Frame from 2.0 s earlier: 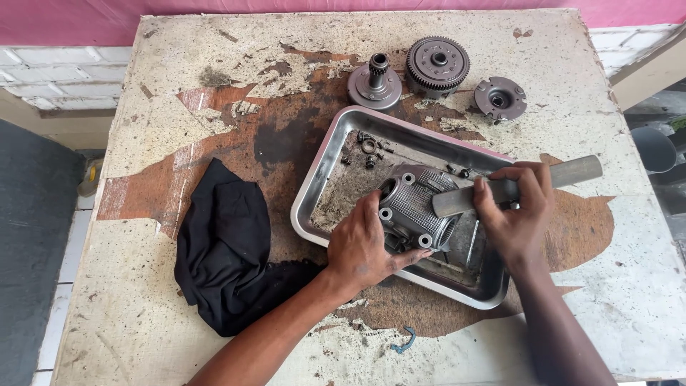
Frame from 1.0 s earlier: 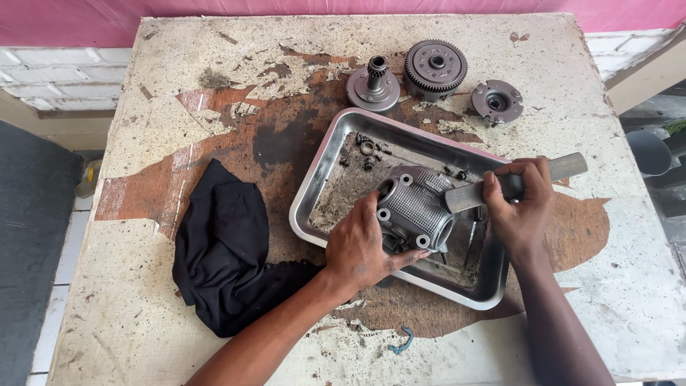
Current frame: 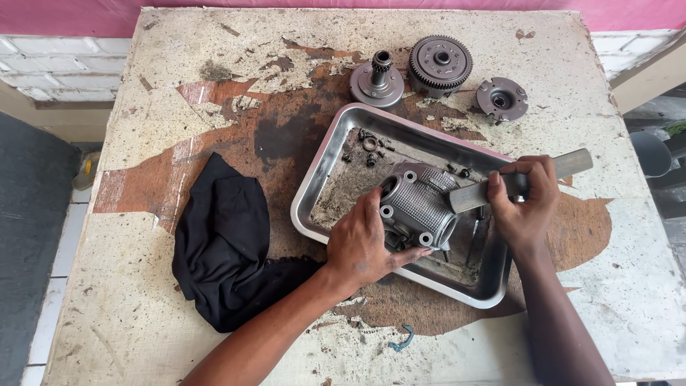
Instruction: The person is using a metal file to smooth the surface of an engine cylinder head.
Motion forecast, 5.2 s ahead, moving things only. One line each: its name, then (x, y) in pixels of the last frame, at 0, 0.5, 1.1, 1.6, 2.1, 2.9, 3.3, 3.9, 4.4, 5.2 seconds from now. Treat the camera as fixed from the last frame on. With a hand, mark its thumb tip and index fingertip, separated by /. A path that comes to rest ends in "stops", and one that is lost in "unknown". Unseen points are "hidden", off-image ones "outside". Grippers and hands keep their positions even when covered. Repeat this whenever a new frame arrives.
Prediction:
flat grey metal file: (521, 180) (525, 180) (524, 179) (498, 191) (480, 207) (478, 212) (478, 211) (476, 213) (490, 200) (475, 208)
left hand: (421, 249)/(379, 190) (423, 249)/(380, 189) (422, 249)/(379, 190) (422, 249)/(378, 190) (423, 250)/(381, 190) (412, 250)/(385, 190) (416, 251)/(387, 190) (393, 241)/(386, 188) (397, 237)/(388, 193) (402, 239)/(396, 188)
right hand: (489, 171)/(498, 172) (493, 169)/(504, 170) (494, 170)/(505, 171) (469, 181)/(475, 182) (444, 203)/(458, 197) (440, 226)/(447, 209) (447, 221)/(453, 203) (438, 225)/(448, 206) (457, 202)/(464, 190) (437, 221)/(449, 204)

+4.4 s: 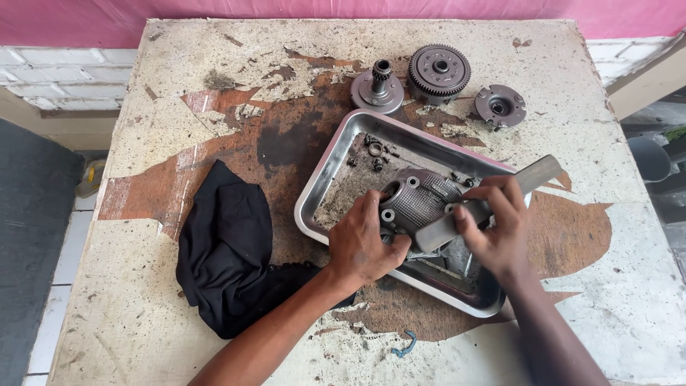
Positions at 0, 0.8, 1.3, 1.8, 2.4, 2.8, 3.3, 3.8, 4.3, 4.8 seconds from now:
flat grey metal file: (488, 204) (473, 212) (482, 205) (483, 207) (482, 205) (474, 212) (488, 202) (489, 200) (466, 219) (479, 212)
right hand: (455, 206)/(462, 195) (436, 226)/(448, 208) (448, 212)/(455, 200) (447, 219)/(454, 201) (449, 219)/(458, 200) (440, 223)/(449, 206) (455, 209)/(464, 195) (456, 209)/(465, 195) (431, 235)/(444, 212) (443, 223)/(453, 205)

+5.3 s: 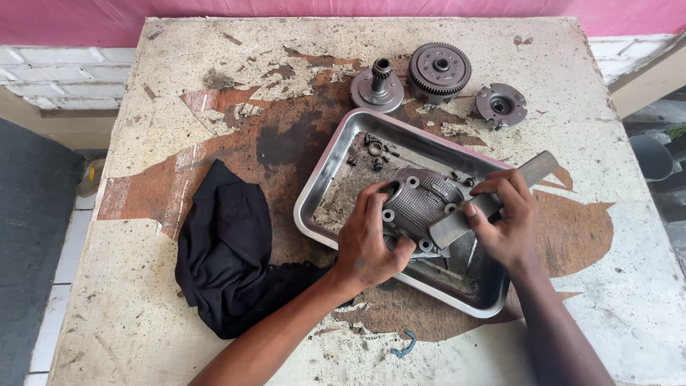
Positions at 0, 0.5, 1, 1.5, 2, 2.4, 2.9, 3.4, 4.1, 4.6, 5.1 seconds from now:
flat grey metal file: (493, 199) (479, 209) (482, 208) (503, 193) (470, 217) (500, 194) (481, 210) (478, 214) (487, 203) (493, 197) (468, 219)
right hand: (461, 205)/(469, 193) (447, 221)/(457, 202) (446, 219)/(457, 199) (471, 197)/(480, 187) (435, 233)/(447, 210) (472, 194)/(477, 186) (448, 219)/(456, 200) (441, 221)/(452, 205) (457, 203)/(464, 196) (464, 198)/(470, 194) (430, 233)/(443, 215)

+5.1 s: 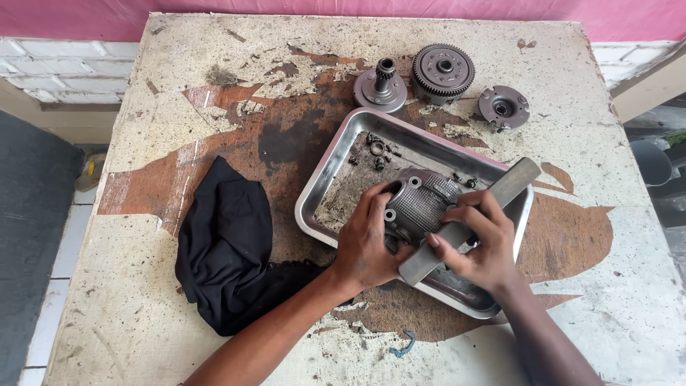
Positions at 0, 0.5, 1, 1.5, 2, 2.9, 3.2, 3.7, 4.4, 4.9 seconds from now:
flat grey metal file: (469, 221) (481, 211) (502, 197) (475, 217) (487, 208) (481, 215) (496, 203) (466, 221) (470, 220) (511, 193)
right hand: (431, 234)/(444, 216) (444, 217)/(455, 206) (469, 195)/(477, 192) (441, 221)/(450, 208) (451, 210)/(463, 202) (441, 216)/(454, 206) (467, 203)/(473, 198) (430, 229)/(443, 216) (436, 227)/(446, 213) (482, 189)/(489, 188)

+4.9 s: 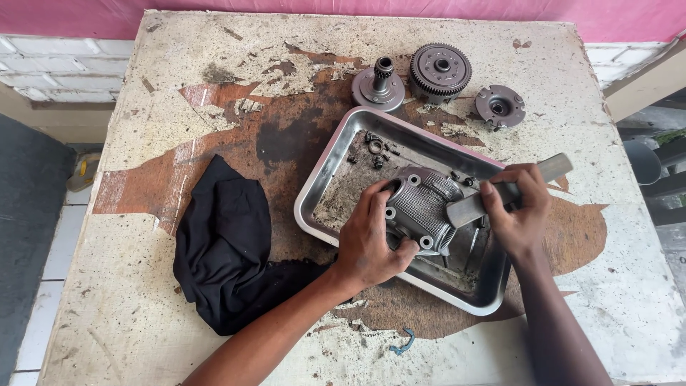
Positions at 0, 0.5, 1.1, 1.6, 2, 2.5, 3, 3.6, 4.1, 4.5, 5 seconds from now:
flat grey metal file: (509, 191) (466, 220) (475, 215) (512, 191) (466, 221) (489, 203) (498, 203) (470, 219) (483, 208) (483, 213) (474, 215)
right hand: (481, 187)/(487, 185) (437, 224)/(448, 210) (436, 221)/(451, 206) (479, 188)/(490, 185) (430, 229)/(446, 215) (457, 205)/(468, 197) (465, 207)/(475, 199) (434, 226)/(450, 212) (451, 213)/(461, 199) (451, 219)/(462, 205) (439, 222)/(453, 208)

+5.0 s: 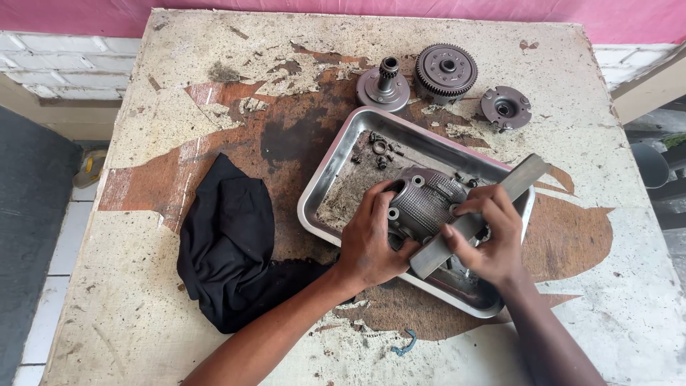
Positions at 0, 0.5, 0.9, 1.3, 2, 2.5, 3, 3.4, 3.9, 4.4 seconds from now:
flat grey metal file: (478, 217) (512, 195) (470, 221) (517, 193) (511, 196) (470, 222) (492, 204) (477, 218) (483, 212) (510, 196)
right hand: (442, 224)/(456, 209) (479, 194)/(490, 189) (436, 234)/(450, 215) (483, 191)/(494, 187) (475, 201)/(485, 191) (428, 250)/(446, 223) (458, 210)/(473, 196) (442, 235)/(455, 214) (446, 219)/(460, 205) (476, 199)/(484, 191)

